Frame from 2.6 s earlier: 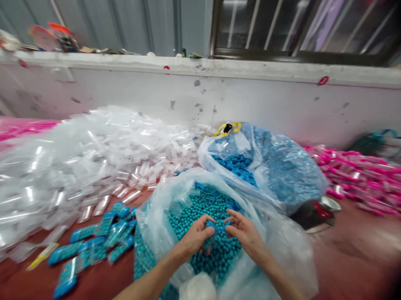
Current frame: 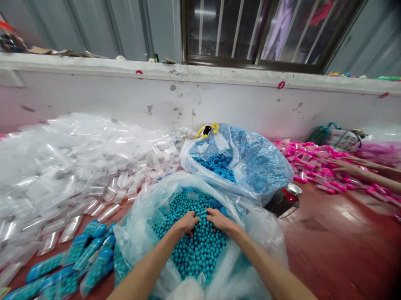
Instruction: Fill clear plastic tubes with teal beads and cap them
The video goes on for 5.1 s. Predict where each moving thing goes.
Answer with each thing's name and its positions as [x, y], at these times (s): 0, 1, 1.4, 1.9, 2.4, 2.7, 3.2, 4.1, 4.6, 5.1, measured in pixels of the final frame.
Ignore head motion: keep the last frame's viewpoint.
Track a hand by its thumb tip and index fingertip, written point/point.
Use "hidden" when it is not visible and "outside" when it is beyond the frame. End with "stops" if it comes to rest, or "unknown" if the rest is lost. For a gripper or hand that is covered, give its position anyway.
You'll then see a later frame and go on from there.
clear plastic tube: [193, 223] [197, 223] [193, 227] [194, 225] [195, 225] [194, 228] [196, 229] [194, 235] hidden hidden
blue tube cap: hidden hidden [211, 215] [205, 214] [198, 216] [197, 220] [197, 220] [194, 227] hidden hidden
left hand: [203, 219]/[202, 222] [202, 217]/[202, 221] [203, 220]/[198, 220] [199, 220]/[198, 220] [199, 219]/[197, 208] [199, 219]/[198, 214] [200, 223]/[197, 213] [201, 228]/[199, 223] [121, 231]/[122, 222] [72, 225]/[79, 220]
right hand: [207, 216]/[203, 219] [205, 214]/[198, 214] [210, 218]/[206, 218] [206, 213]/[203, 211] [203, 214]/[196, 214] [202, 224]/[194, 223] [204, 217]/[203, 205] [192, 256]/[195, 211] [190, 240]/[184, 230] [158, 227]/[153, 220]

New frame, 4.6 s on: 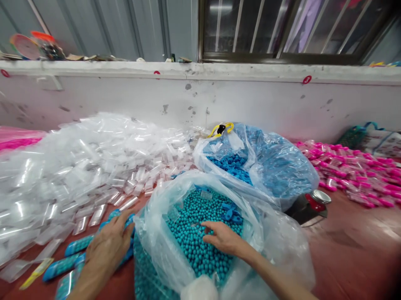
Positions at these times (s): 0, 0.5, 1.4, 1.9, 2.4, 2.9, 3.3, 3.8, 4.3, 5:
clear plastic tube: hidden [96, 209] [177, 218] [217, 222] [214, 224] [221, 221] [218, 227] [215, 227] [214, 231] [213, 234]
blue tube cap: hidden hidden hidden hidden [229, 215] [226, 211] [219, 216] [216, 218] [215, 223] [212, 223]
left hand: [140, 223]/[141, 215] [100, 213]/[105, 209] [208, 231]/[207, 232] [221, 216]/[217, 220] [221, 228]/[216, 225] [223, 218]/[220, 219] [222, 223]/[222, 222] [220, 222]/[217, 212] [218, 226]/[216, 219] [221, 224]/[218, 220]
right hand: [204, 238]/[197, 228] [172, 223]/[167, 216] [224, 213]/[223, 209] [225, 212]/[222, 210] [229, 218]/[225, 211] [230, 213]/[224, 207] [225, 217]/[218, 213] [223, 222]/[216, 226] [223, 221]/[219, 206] [208, 246]/[210, 214]

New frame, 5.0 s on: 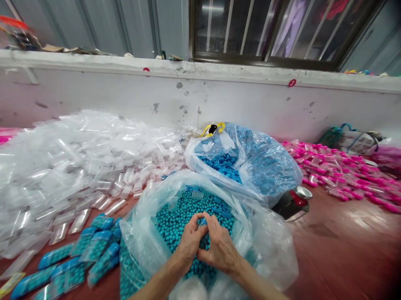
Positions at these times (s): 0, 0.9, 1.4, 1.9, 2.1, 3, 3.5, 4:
clear plastic tube: [204, 233] [198, 239] [151, 243] [98, 246] stops
blue tube cap: [203, 223] [196, 230] [153, 232] [107, 235] stops
plastic bag of teal beads: [194, 233] [194, 233] [194, 233] [198, 239] [195, 237] [189, 240] [197, 237] hidden
left hand: [211, 224]/[209, 219] [202, 228]/[201, 228] [123, 227]/[126, 217] [176, 201]/[174, 193] [178, 206]/[178, 194] [183, 212]/[183, 207] [184, 220]/[185, 220] [212, 225]/[203, 228]
right hand: [199, 246]/[201, 214] [190, 260]/[193, 224] [203, 237]/[197, 224] [215, 279]/[213, 295] [205, 248]/[204, 255] [229, 245]/[224, 238] [259, 284]/[254, 292] unknown

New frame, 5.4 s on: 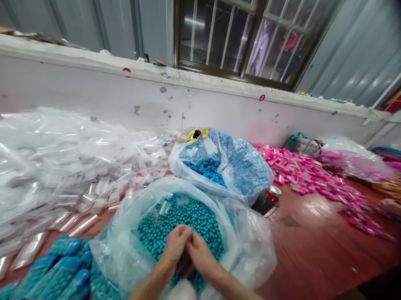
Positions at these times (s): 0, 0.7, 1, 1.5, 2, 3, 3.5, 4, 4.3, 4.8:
clear plastic tube: [185, 260] [189, 233] [183, 239] [178, 241] [179, 243] [179, 241] [178, 240] [182, 237] [182, 242] [184, 246]
blue tube cap: hidden hidden hidden [199, 226] [196, 226] [181, 231] [180, 230] [181, 228] [180, 232] [183, 235]
left hand: [191, 228]/[189, 234] [197, 231]/[195, 230] [190, 233]/[191, 232] [184, 234]/[184, 232] [185, 236]/[184, 235] [183, 235]/[184, 224] [181, 232]/[182, 224] [183, 233]/[182, 220] [188, 235]/[188, 224] [188, 236]/[190, 233]
right hand: [185, 234]/[184, 240] [205, 225]/[200, 222] [206, 207]/[203, 208] [206, 222]/[202, 223] [202, 227]/[201, 229] [189, 231]/[183, 237] [188, 234]/[182, 233] [179, 252]/[182, 220] [178, 259]/[182, 222] [174, 264]/[182, 227]

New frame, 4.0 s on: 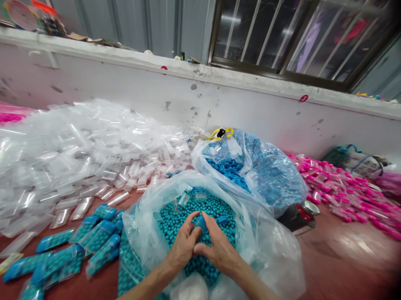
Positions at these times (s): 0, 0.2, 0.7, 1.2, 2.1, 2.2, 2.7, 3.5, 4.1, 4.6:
clear plastic tube: [201, 230] [201, 234] [203, 239] [167, 237] [102, 234] stops
clear plastic tube: hidden hidden hidden hidden [190, 226] [193, 227] [207, 233] [208, 231] [207, 231] [206, 237]
blue tube cap: [201, 221] [200, 224] [202, 228] [170, 227] [111, 225] stops
blue tube cap: [222, 220] [222, 220] [222, 220] [216, 221] [217, 214] [216, 214] [220, 213] [212, 223] [209, 223] [207, 227]
left hand: [202, 227]/[201, 214] [209, 229]/[208, 219] [207, 231]/[209, 228] [112, 229]/[116, 217] [190, 230]/[191, 227] [189, 237]/[190, 237] [216, 228]/[216, 230] [213, 227]/[210, 225] [212, 228]/[209, 216] [209, 229]/[209, 223]
right hand: [197, 244]/[201, 214] [195, 249]/[201, 215] [190, 253]/[201, 220] [220, 218]/[220, 218] [222, 221]/[216, 214] [222, 220]/[217, 216] [222, 217]/[220, 216] [217, 221]/[214, 229] [216, 226]/[213, 239] [213, 235]/[204, 235]

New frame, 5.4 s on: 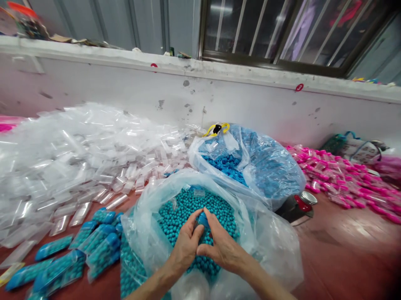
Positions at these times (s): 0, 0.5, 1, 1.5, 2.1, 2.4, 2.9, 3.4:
clear plastic tube: [203, 229] [200, 236] [104, 255] stops
blue tube cap: [202, 218] [200, 224] [114, 241] stops
plastic bag of teal beads: [197, 232] [197, 232] [197, 232] [198, 239] [202, 238] [200, 241] [198, 242] [197, 241]
left hand: [205, 225]/[204, 211] [203, 227]/[203, 223] [98, 254]/[90, 234] [153, 294]/[145, 267] unknown
right hand: [197, 251]/[203, 211] [188, 253]/[200, 217] [181, 262]/[177, 243] [181, 262]/[176, 268] outside [179, 253]/[177, 266] [192, 241]/[186, 237] [190, 239]/[185, 236]

